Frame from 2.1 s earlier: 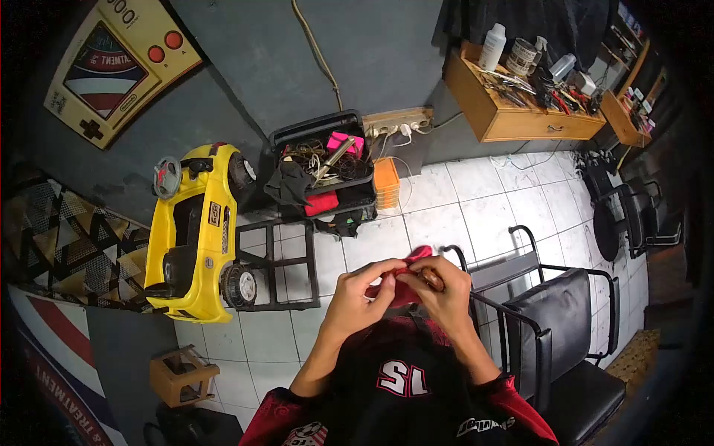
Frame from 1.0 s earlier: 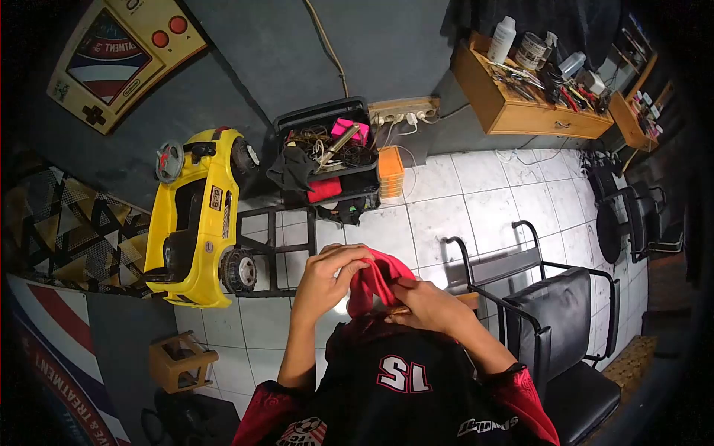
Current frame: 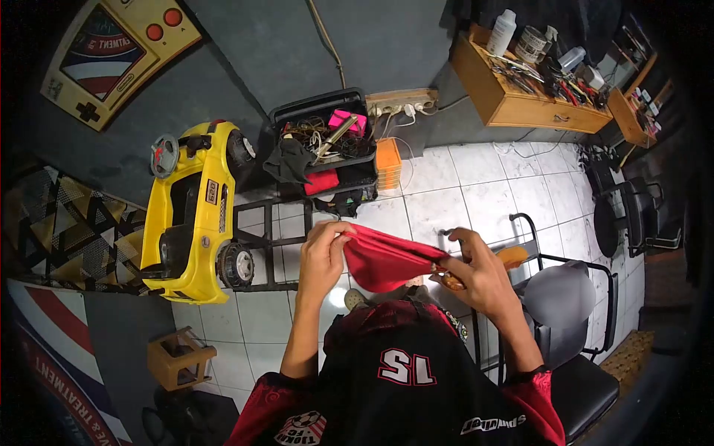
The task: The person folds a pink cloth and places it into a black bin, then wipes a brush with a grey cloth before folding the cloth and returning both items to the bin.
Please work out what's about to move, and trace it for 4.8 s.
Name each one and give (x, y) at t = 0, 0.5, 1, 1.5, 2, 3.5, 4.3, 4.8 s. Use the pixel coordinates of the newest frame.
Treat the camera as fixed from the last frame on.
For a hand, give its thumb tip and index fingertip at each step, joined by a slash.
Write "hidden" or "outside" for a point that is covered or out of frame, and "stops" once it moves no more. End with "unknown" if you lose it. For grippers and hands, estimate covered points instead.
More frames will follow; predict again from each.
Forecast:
pink-red cloth: (386, 259) (406, 249) (433, 216) (405, 289) (487, 300) (413, 418) (395, 431) (374, 353)
wooden brush: (496, 261) (508, 268) (496, 278) (440, 298) (492, 325) (429, 433) outside (428, 367)
left hand: (344, 234)/(347, 229) (371, 228)/(366, 224) (374, 237)/(388, 225) (403, 310)/(400, 269) (477, 306)/(488, 294) outside (382, 425)/(389, 417) (354, 323)/(365, 320)
right hand: (446, 278)/(446, 265) (454, 259)/(456, 248) (485, 248)/(492, 228) (431, 300)/(426, 282) (479, 314)/(491, 294) (413, 408)/(414, 403) (412, 442)/(423, 436) (416, 363)/(421, 360)

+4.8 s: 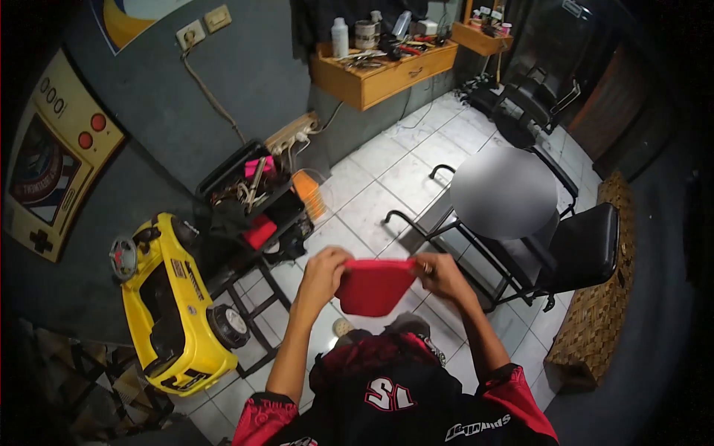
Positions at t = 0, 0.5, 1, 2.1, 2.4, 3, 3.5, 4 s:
pink-red cloth: (375, 284) (365, 259) (379, 298) (378, 206) (385, 286) (384, 301) (385, 300) (397, 250)
wooden brush: (425, 268) (420, 301) (452, 315) (430, 255) (453, 303) (431, 289) (486, 308) (455, 254)
left hand: (342, 267)/(348, 258) (338, 305)/(345, 296) (344, 322)/(353, 309) (347, 244)/(352, 236) (359, 277)/(364, 283) (357, 306)/(357, 311) (361, 309)/(345, 319) (365, 278)/(342, 261)
right hand: (414, 272)/(415, 267) (418, 305)/(405, 292) (433, 315)/(420, 300) (420, 238)/(418, 230) (420, 279)/(428, 282) (416, 287)/(435, 297) (414, 293)/(437, 302) (437, 263)/(435, 252)

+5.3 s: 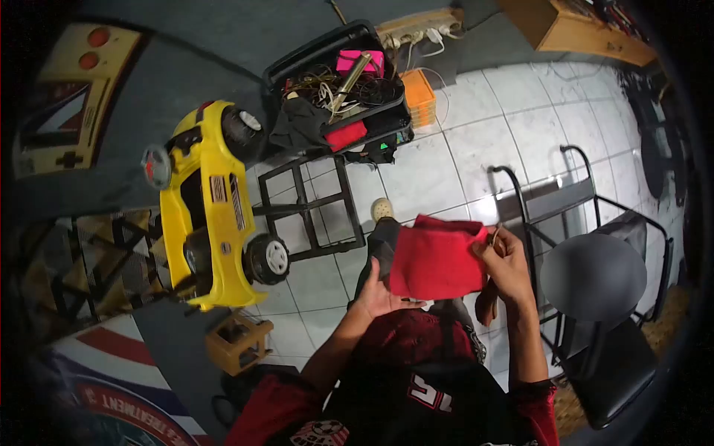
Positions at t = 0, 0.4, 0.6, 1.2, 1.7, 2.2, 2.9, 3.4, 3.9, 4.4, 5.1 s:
pink-red cloth: (437, 259) (379, 147) (365, 120) (353, 131) (346, 138) (356, 132) (349, 135) stops
wooden brush: (488, 295) (386, 195) (371, 143) hidden hidden (373, 176) (399, 222) (369, 190) (340, 121) (317, 73) (383, 53)
dark grey cloth: (298, 125) (298, 125) (298, 125) (298, 125) (298, 125) (298, 125) (298, 125) (298, 125) (294, 122) (309, 134) (343, 122)
left hand: (368, 258)/(415, 259) (362, 189)/(375, 191) (337, 148)/(340, 146) (329, 133)/(323, 131) (332, 139)/(327, 128) (342, 157)/(337, 143) (377, 219)/(393, 225) (387, 219)/(393, 217) (322, 126)/(304, 113) (284, 98)/(288, 96) (315, 110)/(326, 110)
right hand: (475, 245)/(476, 240) (388, 160)/(398, 164) (359, 139)/(371, 135) (355, 133)/(363, 134) (355, 138)/(364, 137) (361, 155)/(367, 153) (378, 237)/(382, 231) (388, 245)/(395, 229) (341, 149)/(360, 155) (305, 120)/(332, 110) (345, 105)/(380, 93)

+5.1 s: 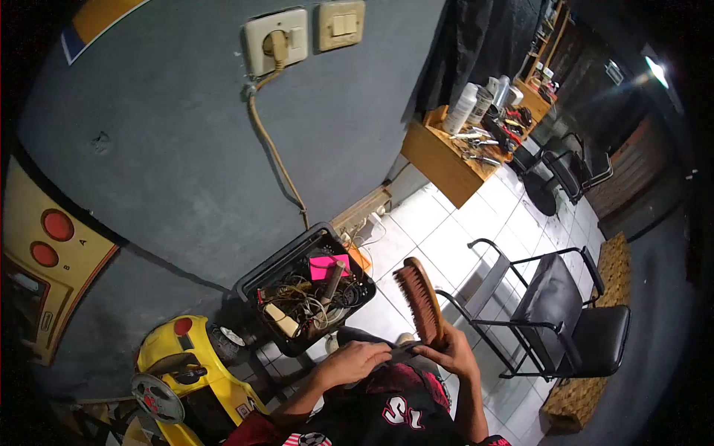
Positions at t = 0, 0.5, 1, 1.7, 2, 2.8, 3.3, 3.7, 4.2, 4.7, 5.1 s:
wooden brush: (421, 301) (500, 299) (527, 299) (505, 324) (472, 332) (490, 324) (476, 325) (499, 343) (521, 317) (482, 325) (498, 341)
dark grey cloth: (385, 348) (441, 335) (488, 316) (492, 358) (505, 336) (506, 339) (504, 349) (500, 377) (501, 351) (512, 343) (525, 330)
left hand: (387, 356)/(384, 349) (461, 332)/(457, 327) (515, 309)/(508, 306) (520, 320)/(513, 314) (531, 316)/(526, 308) (535, 339)/(530, 308) (527, 350)/(530, 317) (523, 372)/(533, 358) (526, 364)/(531, 344) (539, 345)/(537, 310) (547, 337)/(546, 306)
right hand: (416, 349)/(427, 330) (487, 327)/(489, 316) (526, 335)/(505, 325) (523, 344)/(514, 341) (482, 344)/(481, 348) (500, 345)/(492, 352) (489, 342)/(485, 343) (520, 358)/(509, 365) (529, 346)/(516, 353) (493, 341)/(488, 352) (504, 351)/(493, 352)

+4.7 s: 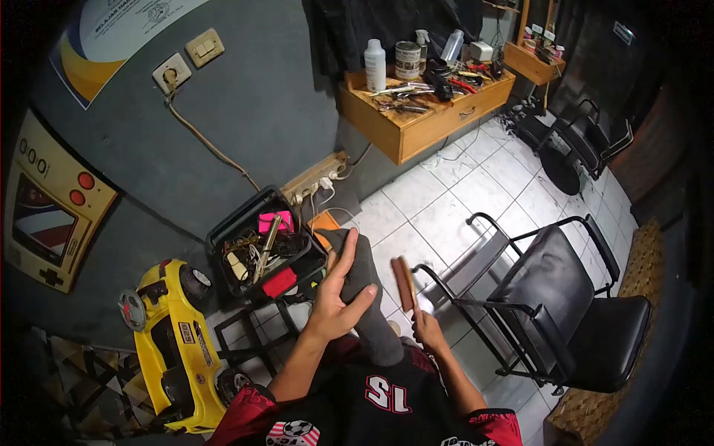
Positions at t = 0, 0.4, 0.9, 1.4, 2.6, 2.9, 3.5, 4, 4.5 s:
wooden brush: (404, 285) (395, 298) (426, 269) (410, 275) (389, 297) (381, 274) (414, 260) (408, 264) (403, 316)
dark grey cloth: (365, 288) (389, 276) (373, 285) (352, 268) (321, 268) (324, 265) (341, 268) (336, 254) (347, 251)
left hand: (372, 288)/(353, 233) (390, 281)/(375, 231) (378, 290)/(350, 234) (363, 288)/(320, 235) (317, 268)/(265, 241) (326, 274)/(276, 245) (337, 266)/(293, 239) (334, 255)/(287, 227) (347, 253)/(289, 215)
right hand: (416, 307)/(414, 322) (399, 312)/(393, 314) (423, 314)/(405, 331) (422, 308)/(415, 324) (406, 318)/(411, 326) (393, 320)/(386, 324) (416, 308)/(401, 318) (416, 303)/(414, 314) (402, 310)/(405, 320)

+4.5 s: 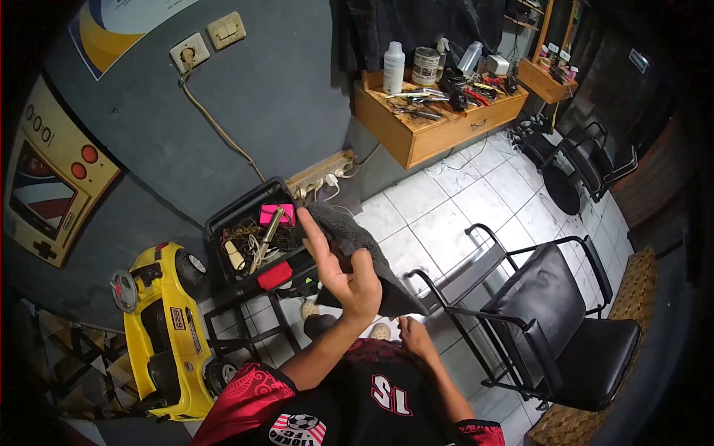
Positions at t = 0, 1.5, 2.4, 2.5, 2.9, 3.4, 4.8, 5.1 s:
wooden brush: (400, 320) (418, 268) (396, 281) (398, 299) (408, 281) (409, 279) (431, 276) (395, 295)
dark grey cloth: (359, 251) (372, 277) (389, 292) (390, 295) (386, 300) (365, 295) (397, 305) (388, 336)
left hand: (359, 252)/(304, 209) (376, 294)/(362, 241) (384, 305)/(392, 258) (382, 308)/(394, 266) (396, 292)/(394, 286) (373, 281)/(375, 267) (392, 299)/(400, 285) (400, 304)/(413, 284)
right hand: (400, 313)/(401, 324) (424, 307)/(412, 321) (407, 316)/(397, 318) (406, 317)/(402, 325) (417, 324)/(399, 330) (417, 313)/(410, 328) (435, 316)/(420, 325) (410, 320)/(410, 325)

